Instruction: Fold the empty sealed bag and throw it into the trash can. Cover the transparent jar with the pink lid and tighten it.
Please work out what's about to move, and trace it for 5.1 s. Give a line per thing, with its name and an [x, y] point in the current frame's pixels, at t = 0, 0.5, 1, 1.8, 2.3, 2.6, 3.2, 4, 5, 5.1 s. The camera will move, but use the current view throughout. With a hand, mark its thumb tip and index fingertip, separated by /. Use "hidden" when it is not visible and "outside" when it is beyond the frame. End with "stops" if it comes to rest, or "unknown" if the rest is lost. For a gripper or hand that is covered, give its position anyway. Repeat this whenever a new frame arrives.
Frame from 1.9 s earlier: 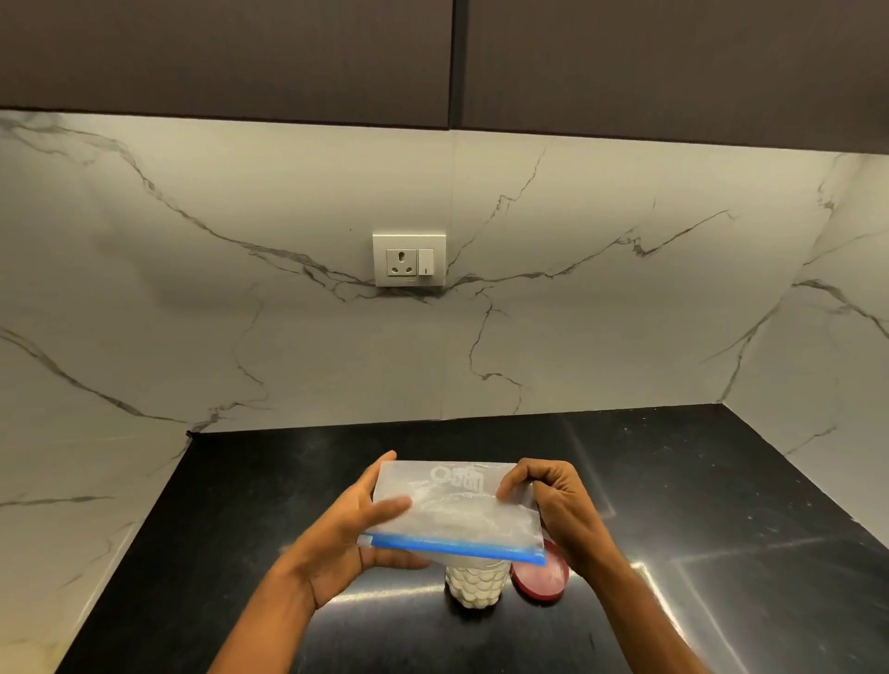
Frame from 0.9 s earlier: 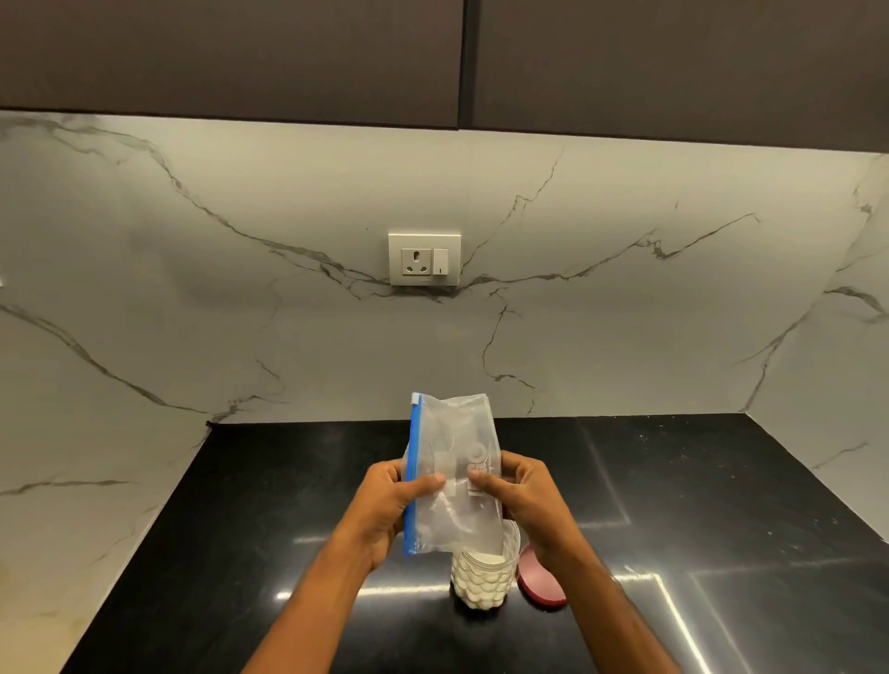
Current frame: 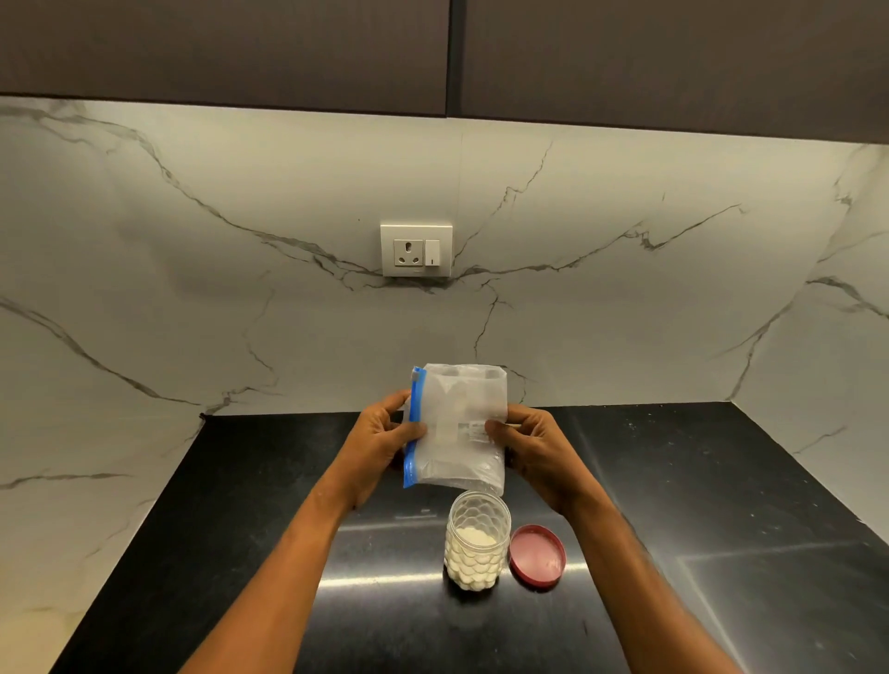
clear zip bag with blue seal: [457, 427] [453, 448] [430, 469] [430, 460] [326, 486] [195, 497] [16, 605] outside hidden hidden
left hand: [428, 425]/[434, 395] [417, 438]/[430, 415] [388, 430]/[422, 426] [414, 477]/[403, 446] [315, 504]/[296, 496] [189, 518]/[174, 523] [7, 626]/outside outside [67, 508]/[78, 507] [98, 481]/[106, 478]
right hand: [490, 421]/[473, 411] [491, 428]/[470, 412] [469, 451]/[447, 449] [449, 467]/[448, 450] [346, 490]/[348, 475] [218, 489]/[236, 474] [41, 589]/[60, 563] [119, 640]/[129, 632] [85, 486]/[92, 477] [124, 455]/[132, 447]

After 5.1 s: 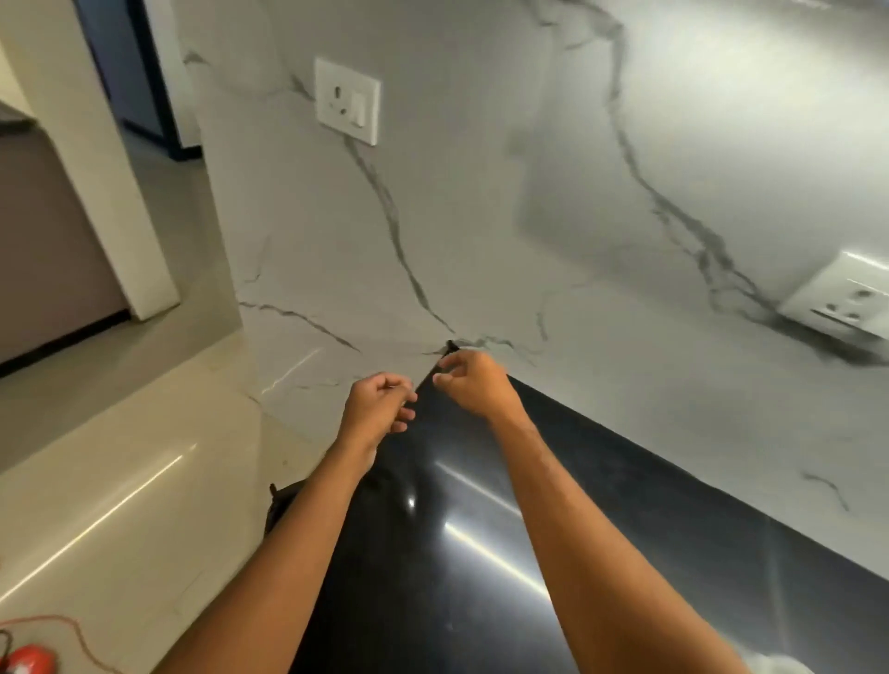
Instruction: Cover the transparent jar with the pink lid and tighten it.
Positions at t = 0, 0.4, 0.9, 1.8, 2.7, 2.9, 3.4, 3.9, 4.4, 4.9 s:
transparent textured jar: [771, 666] [771, 666] [771, 666] outside [774, 668] [766, 673] outside outside [774, 667] [803, 594]
left hand: [408, 391]/[414, 390] [667, 455]/[672, 452] outside/[843, 612] outside outside/[837, 631] outside/[828, 633] outside/[821, 646] outside outside/[838, 625] outside/[849, 532]
right hand: [437, 378]/[439, 370] [703, 446]/[697, 426] outside outside outside/[850, 602] outside/[831, 597] outside/[833, 623] outside/[876, 655] outside/[845, 577] outside

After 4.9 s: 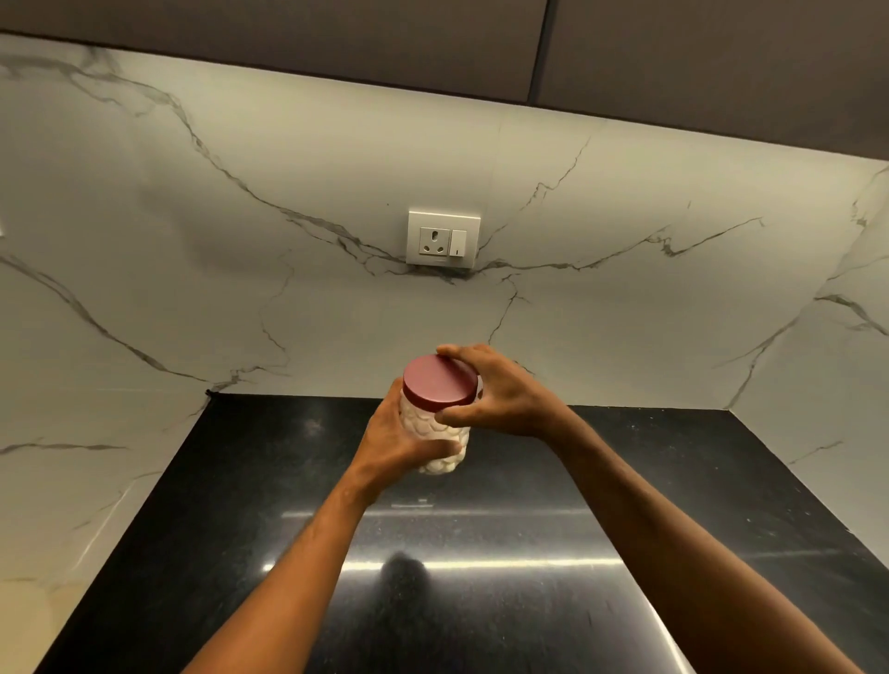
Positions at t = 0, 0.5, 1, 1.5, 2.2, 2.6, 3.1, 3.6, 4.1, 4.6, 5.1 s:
transparent textured jar: [435, 428] [435, 427] [431, 432] [429, 432] [438, 433] [438, 430] [443, 435] [443, 436] [443, 439] [443, 443] [439, 478]
round pink lid: [439, 381] [442, 380] [439, 383] [435, 384] [443, 382] [441, 381] [448, 385] [451, 385] [451, 391] [446, 411] [442, 445]
left hand: [463, 446]/[428, 376] [459, 447]/[430, 377] [453, 448]/[434, 387] [446, 452]/[428, 382] [459, 452]/[440, 381] [462, 448]/[434, 378] [458, 455]/[440, 382] [455, 459]/[445, 385] [456, 463]/[441, 388] [457, 466]/[430, 401] [430, 498]/[420, 442]
right hand: [434, 416]/[443, 345] [425, 403]/[448, 352] [411, 403]/[449, 348] [425, 410]/[438, 335] [419, 408]/[446, 341] [420, 405]/[451, 337] [428, 413]/[452, 332] [429, 423]/[455, 339] [423, 422]/[460, 351] [423, 455]/[455, 399] [419, 490]/[451, 440]

